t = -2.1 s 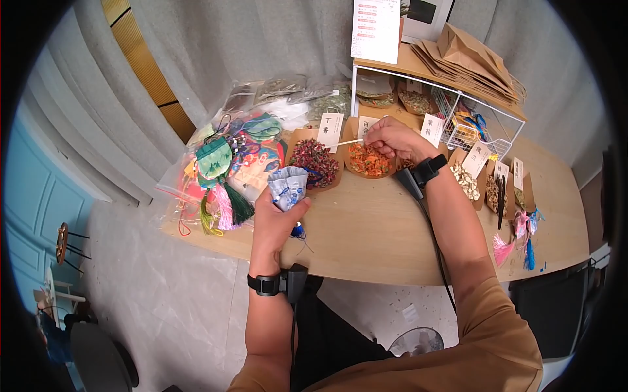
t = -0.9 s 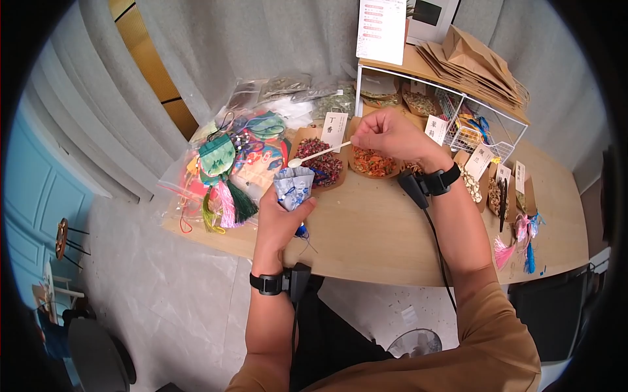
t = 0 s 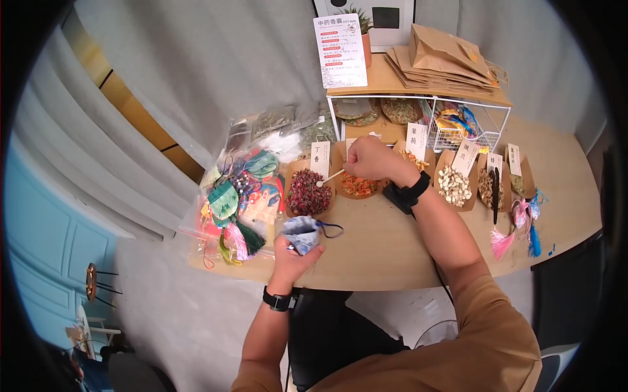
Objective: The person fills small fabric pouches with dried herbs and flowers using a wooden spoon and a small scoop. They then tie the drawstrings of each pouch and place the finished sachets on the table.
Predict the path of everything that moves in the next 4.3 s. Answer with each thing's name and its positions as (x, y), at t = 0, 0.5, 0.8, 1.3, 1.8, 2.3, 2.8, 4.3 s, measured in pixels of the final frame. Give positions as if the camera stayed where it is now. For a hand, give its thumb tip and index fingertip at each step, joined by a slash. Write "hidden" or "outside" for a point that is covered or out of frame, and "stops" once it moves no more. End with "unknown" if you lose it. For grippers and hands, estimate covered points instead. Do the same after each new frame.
blue and white fabric pouch: (302, 235) (349, 220) (349, 223) (352, 229) (348, 223) (346, 217) (335, 206) (335, 215)
small wooden spoon: (333, 176) (331, 179) (332, 178) (326, 182) (324, 180) (324, 177) (330, 156) (331, 166)
left hand: (324, 247)/(314, 227) (350, 245)/(364, 226) (348, 245)/(361, 227) (346, 250)/(360, 228) (344, 246)/(358, 224) (344, 238)/(354, 218) (339, 229)/(347, 209) (335, 237)/(347, 217)
right hand: (350, 168)/(358, 168) (351, 173)/(362, 174) (350, 171)/(364, 173) (345, 178)/(349, 185) (342, 175)/(345, 183) (346, 171)/(349, 179) (357, 149)/(359, 158) (352, 159)/(355, 161)

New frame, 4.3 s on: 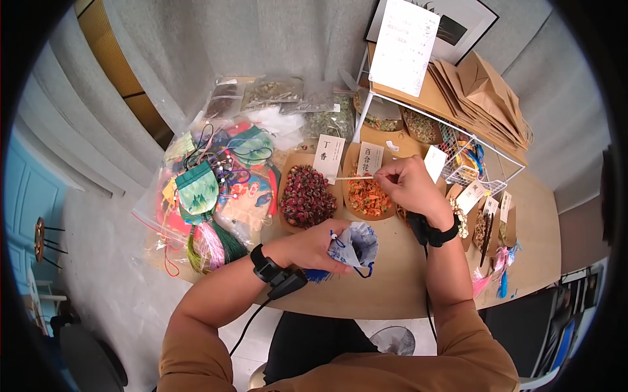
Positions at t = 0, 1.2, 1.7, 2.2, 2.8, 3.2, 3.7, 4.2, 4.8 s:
blue and white fabric pouch: (354, 246) (354, 242) (355, 242) (354, 240) (346, 220) (349, 223) (355, 244) (335, 244) (258, 263)
small wooden spoon: (351, 178) (347, 183) (342, 186) (342, 183) (383, 195) (377, 183) (354, 191) (356, 189) (365, 204)
left hand: (352, 274)/(367, 250) (352, 271)/(365, 247) (351, 271)/(365, 246) (351, 269)/(366, 243) (352, 250)/(362, 222) (354, 255)/(364, 229) (350, 273)/(366, 251) (340, 276)/(354, 245) (280, 275)/(271, 254)
right hand: (381, 178)/(382, 181) (374, 181)/(373, 191) (366, 185)/(368, 195) (369, 183)/(370, 192) (419, 187)/(419, 197) (414, 180)/(416, 188) (380, 188)/(383, 192) (378, 192)/(385, 206) (383, 203)/(390, 222)

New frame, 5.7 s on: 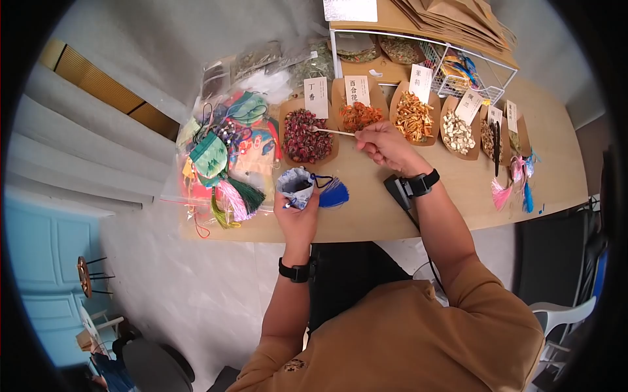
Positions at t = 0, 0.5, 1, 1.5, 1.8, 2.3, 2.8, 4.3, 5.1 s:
small wooden spoon: (334, 131) (332, 133) (335, 164) (347, 132) (344, 140) (336, 136) (331, 139) (331, 135) (340, 163)
right hand: (356, 135)/(360, 147) (359, 136)/(365, 150) (366, 162)/(372, 168) (371, 137)/(380, 147) (366, 142)/(377, 151) (361, 142)/(362, 150) (365, 141)/(371, 151) (365, 138)/(369, 141) (375, 156)/(379, 154)

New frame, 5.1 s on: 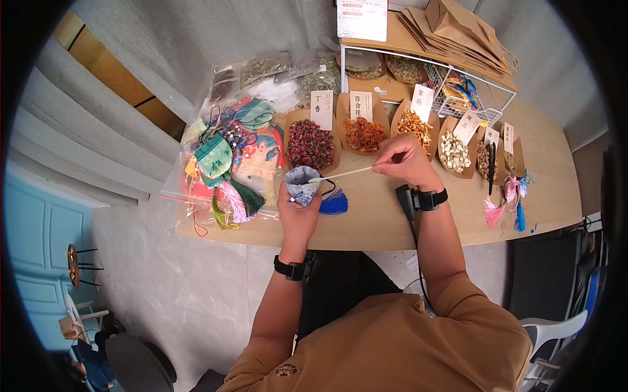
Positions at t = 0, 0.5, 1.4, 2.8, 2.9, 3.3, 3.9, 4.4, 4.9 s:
small wooden spoon: (341, 173) (344, 137) (341, 150) (342, 142) (337, 149) (336, 166) (347, 136) (341, 156) (332, 154)
right hand: (375, 168)/(379, 167) (365, 145)/(374, 152) (359, 153)/(367, 159) (368, 146)/(379, 152) (367, 152)/(378, 158) (367, 161)/(375, 164) (369, 137)/(380, 148) (359, 154)/(372, 160) (353, 159)/(353, 165)

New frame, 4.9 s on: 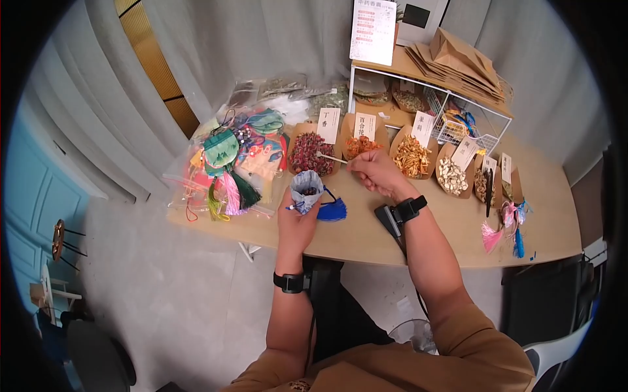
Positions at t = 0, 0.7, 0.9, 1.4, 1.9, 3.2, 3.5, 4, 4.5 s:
small wooden spoon: (333, 159) (346, 160) (340, 164) (331, 163) (333, 162) (333, 151) (331, 172) (343, 146) (340, 163)
right hand: (352, 166)/(352, 172) (364, 155)/(369, 166) (359, 161)/(366, 172) (348, 167)/(356, 176) (350, 164)/(353, 173) (357, 157)/(360, 165) (358, 167)/(359, 174) (364, 148)/(373, 158) (355, 161)/(366, 169)

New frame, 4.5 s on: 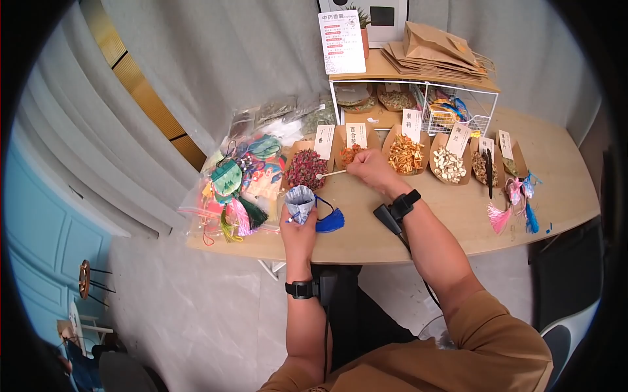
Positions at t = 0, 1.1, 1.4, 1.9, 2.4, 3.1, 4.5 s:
small wooden spoon: (333, 173) (325, 172) (326, 168) (320, 180) (328, 158) (327, 172) (320, 185)

